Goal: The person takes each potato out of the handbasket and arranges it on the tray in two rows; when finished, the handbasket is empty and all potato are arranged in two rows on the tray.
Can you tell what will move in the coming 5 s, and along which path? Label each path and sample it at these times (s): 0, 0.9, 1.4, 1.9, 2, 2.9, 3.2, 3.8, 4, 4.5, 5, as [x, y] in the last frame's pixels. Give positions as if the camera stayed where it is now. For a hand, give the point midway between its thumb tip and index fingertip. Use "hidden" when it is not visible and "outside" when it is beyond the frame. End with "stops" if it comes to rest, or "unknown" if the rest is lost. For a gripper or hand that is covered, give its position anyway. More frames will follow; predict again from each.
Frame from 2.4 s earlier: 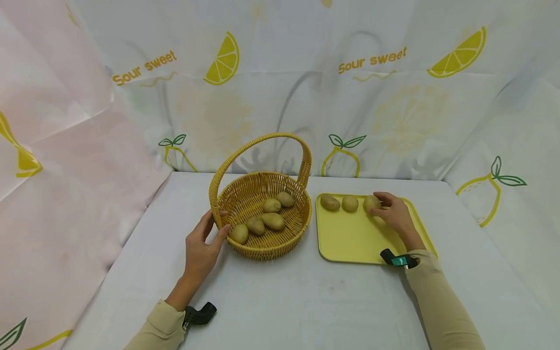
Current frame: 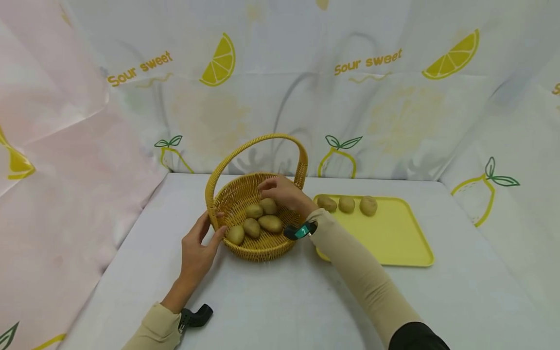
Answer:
oval potato: [269, 206] [265, 209] [264, 209] [263, 199] [263, 197] [275, 192] [279, 192] [288, 194] [290, 196] [297, 195] [306, 196]
right hand: [255, 192] [257, 205] [254, 211] [251, 201] [251, 200] [263, 193] [268, 193] [277, 195] [280, 196] [288, 195] [297, 196]

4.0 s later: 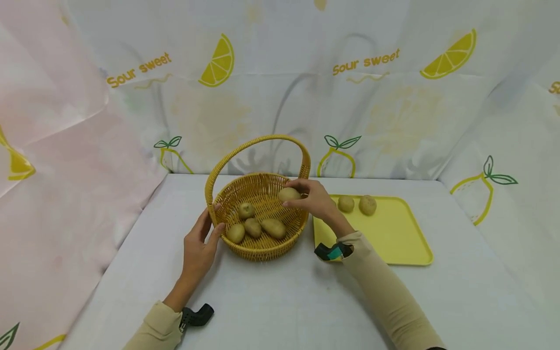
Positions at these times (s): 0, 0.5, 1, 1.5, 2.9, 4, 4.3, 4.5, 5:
oval potato: [290, 195] [297, 195] [305, 196] [324, 199] [365, 196] [383, 196] [386, 197] [388, 199] [389, 204]
right hand: [279, 195] [288, 195] [296, 195] [315, 198] [356, 195] [375, 193] [379, 194] [381, 196] [383, 201]

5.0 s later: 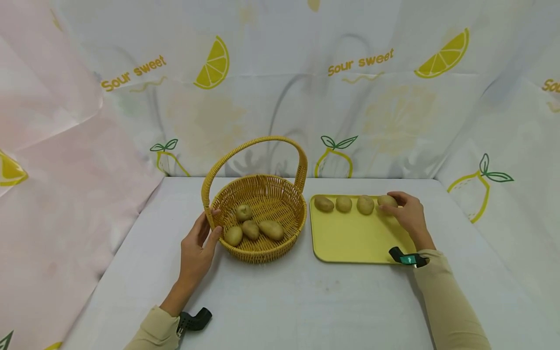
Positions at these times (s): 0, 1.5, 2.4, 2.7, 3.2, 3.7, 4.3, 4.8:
right hand: [381, 200] [386, 198] [350, 185] [327, 188] [293, 192] [269, 190] [247, 191] [236, 200]

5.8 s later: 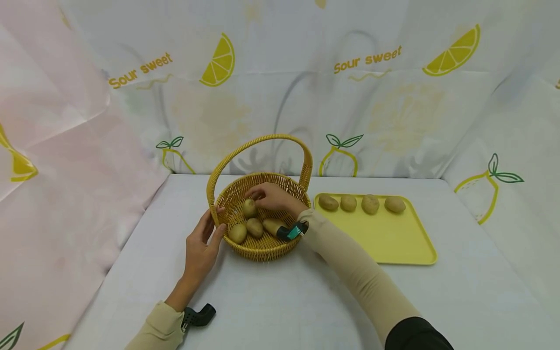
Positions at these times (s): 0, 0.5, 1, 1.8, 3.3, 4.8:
small yellowish potato: [249, 208] [250, 210] [249, 210] [250, 192] [261, 185] [294, 192]
right hand: [245, 202] [243, 210] [245, 212] [241, 195] [253, 185] [289, 193]

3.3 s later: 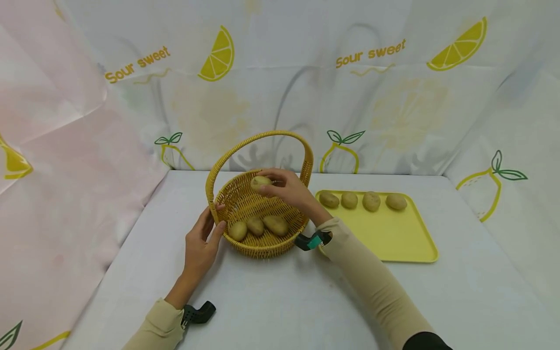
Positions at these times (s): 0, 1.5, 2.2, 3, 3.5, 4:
small yellowish potato: [261, 183] [294, 190] [315, 198] [329, 207] [330, 211] [329, 215]
right hand: [253, 182] [289, 191] [309, 200] [323, 208] [325, 212] [325, 215]

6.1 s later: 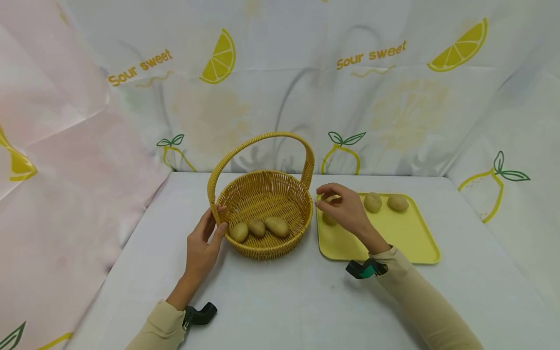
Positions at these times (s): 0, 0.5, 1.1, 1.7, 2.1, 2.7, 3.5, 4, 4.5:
long potato: [277, 227] [277, 227] [277, 227] [277, 227] [277, 227] [277, 227] [256, 231] [257, 227] [258, 226]
right hand: [312, 197] [277, 198] [256, 206] [259, 214] [251, 214] [245, 216] [250, 232] stops

